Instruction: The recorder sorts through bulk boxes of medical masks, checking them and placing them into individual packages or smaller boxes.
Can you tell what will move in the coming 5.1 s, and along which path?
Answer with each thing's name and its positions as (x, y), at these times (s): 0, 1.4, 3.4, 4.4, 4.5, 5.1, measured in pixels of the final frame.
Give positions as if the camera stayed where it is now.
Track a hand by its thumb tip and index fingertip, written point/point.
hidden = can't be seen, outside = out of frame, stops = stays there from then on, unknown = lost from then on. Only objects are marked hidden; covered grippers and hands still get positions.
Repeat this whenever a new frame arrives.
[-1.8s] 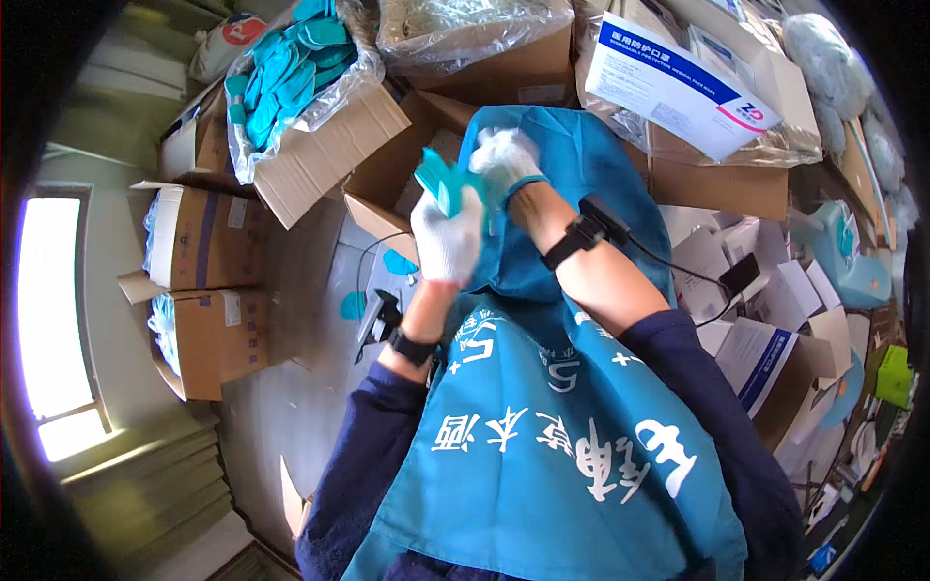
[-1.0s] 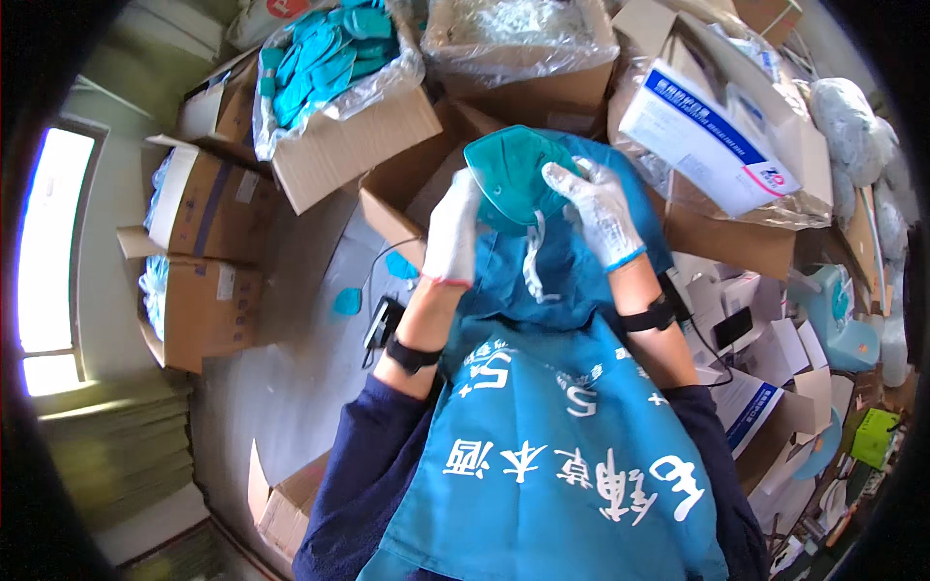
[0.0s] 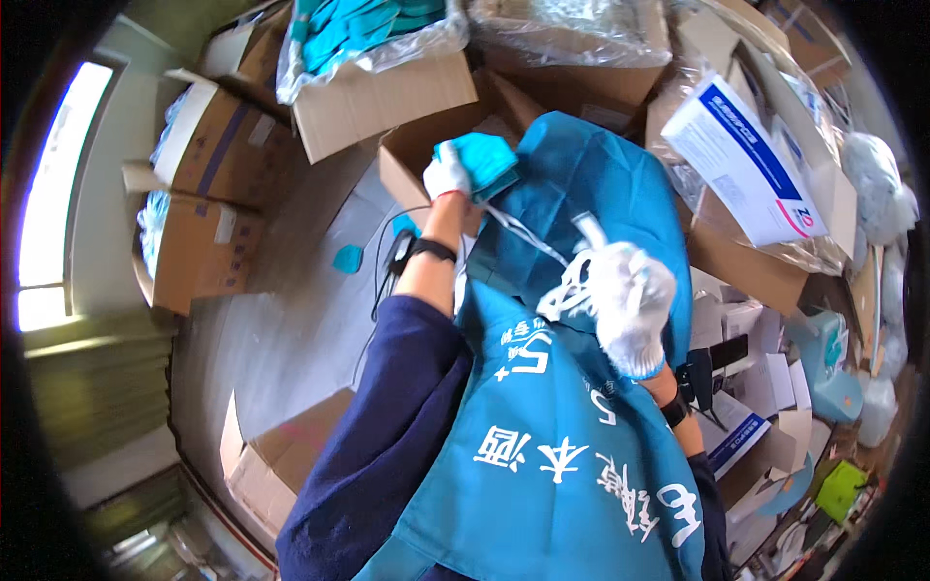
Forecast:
stack of teal masks: (481, 163) (527, 194) hidden hidden hidden hidden
bundle of white elastic straps: (578, 279) (527, 285) (676, 243) (667, 209) (666, 212) (639, 202)
left hand: (447, 138)/(458, 154) (512, 159)/(511, 176) (608, 116)/(626, 139) (592, 215)/(578, 237) (583, 201)/(576, 223) (610, 210)/(593, 232)
right hand: (584, 262)/(585, 253) (526, 301)/(523, 296) (727, 213)/(702, 208) (712, 192)/(682, 169) (715, 192)/(684, 169) (668, 202)/(659, 172)

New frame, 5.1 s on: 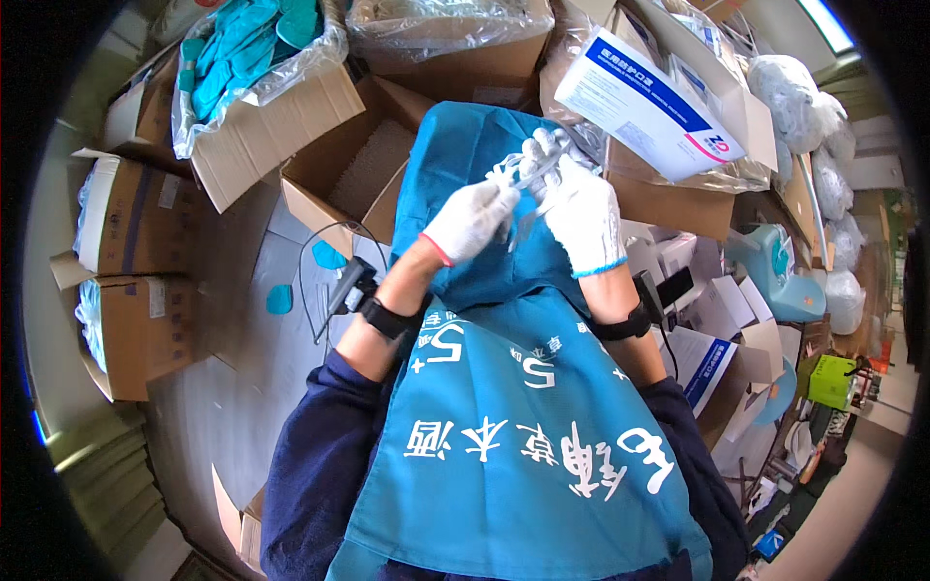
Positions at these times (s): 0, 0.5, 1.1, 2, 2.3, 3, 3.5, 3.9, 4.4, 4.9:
bundle of white elastic straps: (538, 171) (558, 203) (533, 183) (498, 252) (498, 269) (501, 323) (561, 416) (577, 374) (587, 267) (644, 282)
left hand: (510, 187)/(500, 214) (506, 180)/(508, 202) (512, 196)/(515, 210) (506, 268)/(510, 268) (499, 267)/(489, 267) (495, 343)/(494, 338) (474, 430)/(468, 418) (404, 344)/(392, 361) (574, 305)/(563, 320) (449, 242)/(440, 264)
right hand: (567, 163)/(552, 137) (604, 141)/(567, 124) (566, 160)/(546, 152) (494, 252)/(490, 241) (509, 274)/(515, 268) (511, 339)/(527, 339) (564, 442)/(582, 423) (611, 382)/(616, 403) (632, 230)/(602, 230) (659, 245)/(638, 257)

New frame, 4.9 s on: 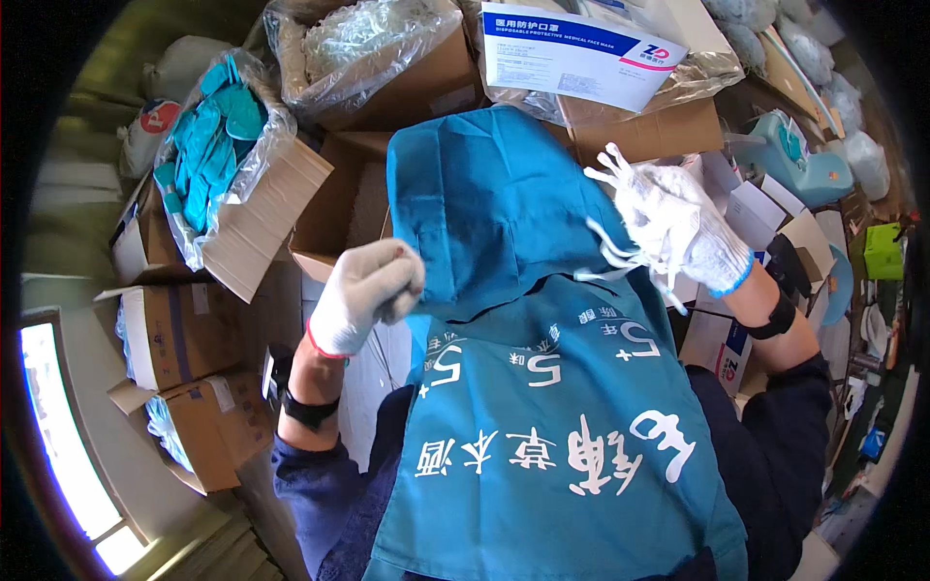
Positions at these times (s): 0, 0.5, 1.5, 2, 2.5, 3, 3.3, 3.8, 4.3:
bundle of white elastic straps: (634, 225) (572, 239) (555, 187) (556, 170) (479, 240) outside hidden hidden hidden
left hand: (417, 264)/(420, 286) (549, 230)/(550, 265) (359, 210)/(351, 200) (465, 204)/(477, 200) (457, 209)/(464, 196) outside (413, 122)/(397, 112) (442, 165)/(429, 146) (440, 161)/(428, 143)
right hand: (623, 184)/(612, 203) (552, 214)/(556, 237) (547, 126)/(562, 152) (561, 132)/(553, 154) (505, 216)/(473, 220) (550, 225)/(537, 235) (561, 179)/(548, 185) (573, 12)/(597, 19) outside

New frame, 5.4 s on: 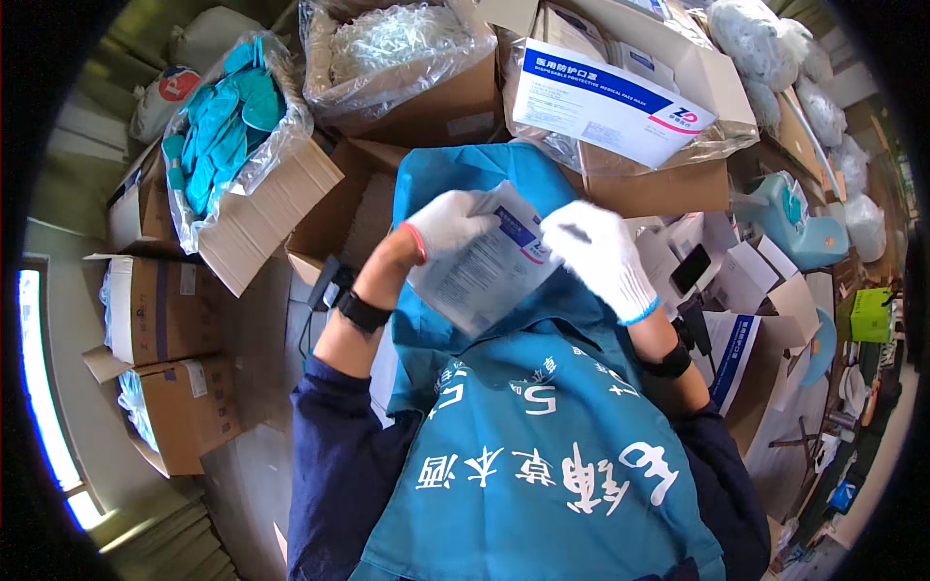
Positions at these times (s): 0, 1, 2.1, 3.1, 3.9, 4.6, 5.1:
white printed mask packets: (487, 261) (496, 277) (487, 261) (471, 259) (501, 271) (512, 283) (537, 268)
left hand: (497, 224)/(498, 214) (516, 243)/(508, 230) (483, 209)/(464, 208) (521, 308)/(533, 305) (501, 218)/(484, 219) (511, 250)/(511, 252) (497, 250)/(494, 257)
right hand: (549, 238)/(547, 239) (526, 224)/(529, 219) (519, 229)/(532, 233) (491, 239)/(502, 239) (526, 211)/(536, 207) (494, 205)/(502, 212) (538, 173)/(542, 185)

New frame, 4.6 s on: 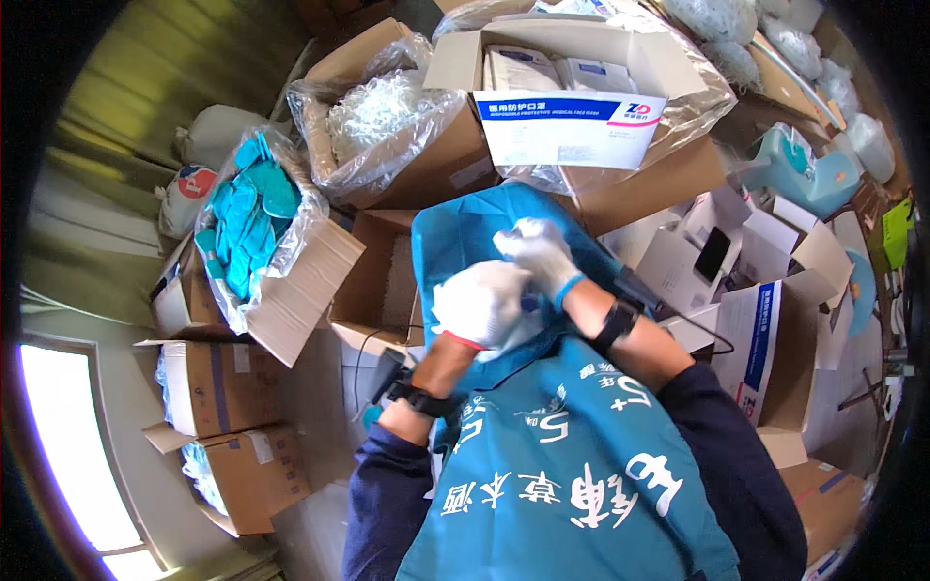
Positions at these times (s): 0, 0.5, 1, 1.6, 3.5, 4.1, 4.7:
white printed mask packets: (520, 302) (535, 283) (525, 278) (531, 299) (542, 226) (539, 224) (662, 178)
teal mask with white straps: hidden hidden hidden hidden hidden (521, 286) (418, 250)
left hand: (520, 274)/(521, 276) (500, 276)/(500, 282) (534, 287)/(524, 284) (465, 276)/(484, 286) (443, 306)/(450, 318) (479, 272)/(486, 267) (406, 276)/(416, 265)
right hand: (502, 237)/(512, 242) (536, 199)/(544, 209) (531, 200)/(542, 214) (534, 201)/(543, 208) (602, 183)/(595, 166) (578, 218)/(572, 200) (719, 166)/(717, 152)

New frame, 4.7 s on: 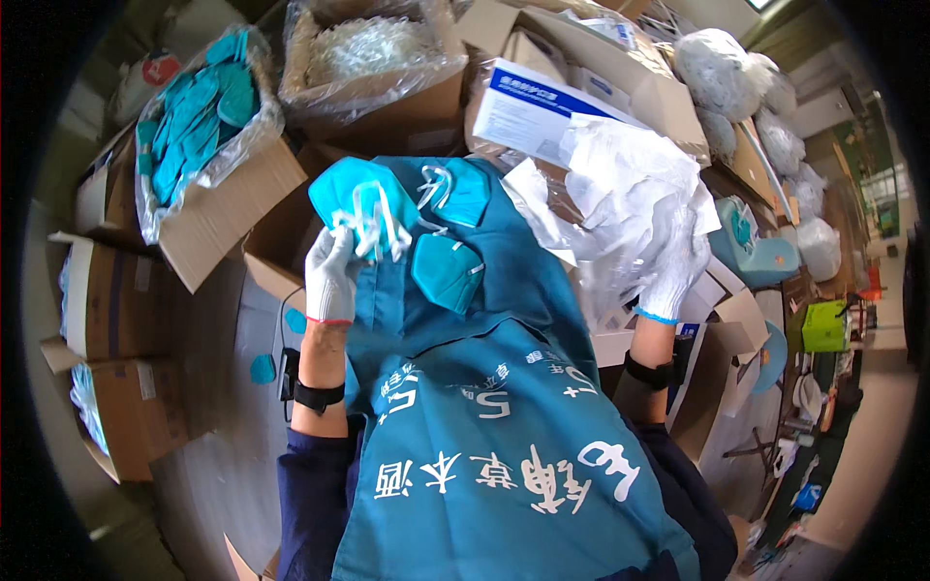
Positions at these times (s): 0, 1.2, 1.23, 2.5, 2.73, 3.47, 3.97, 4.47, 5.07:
teal mask with white straps: (363, 203) (415, 277) (414, 278) (447, 233) (443, 218) (599, 151) (529, 212) (466, 209) (443, 215)
left hand: (344, 228)/(356, 219) (391, 270)/(398, 277) (389, 270)/(396, 278) (419, 251)/(418, 246) (432, 248)/(435, 237) (442, 257)/(444, 257) (452, 244)/(423, 194) (453, 239)/(461, 229) (431, 224)/(432, 207)
right hand: (681, 209)/(680, 197) (649, 117)/(648, 114) (647, 115)/(646, 113) (473, 233)/(471, 208) (477, 216)/(477, 198) (639, 138)/(631, 142) (555, 182)/(552, 170) (502, 221)/(491, 201) (483, 243)/(492, 270)

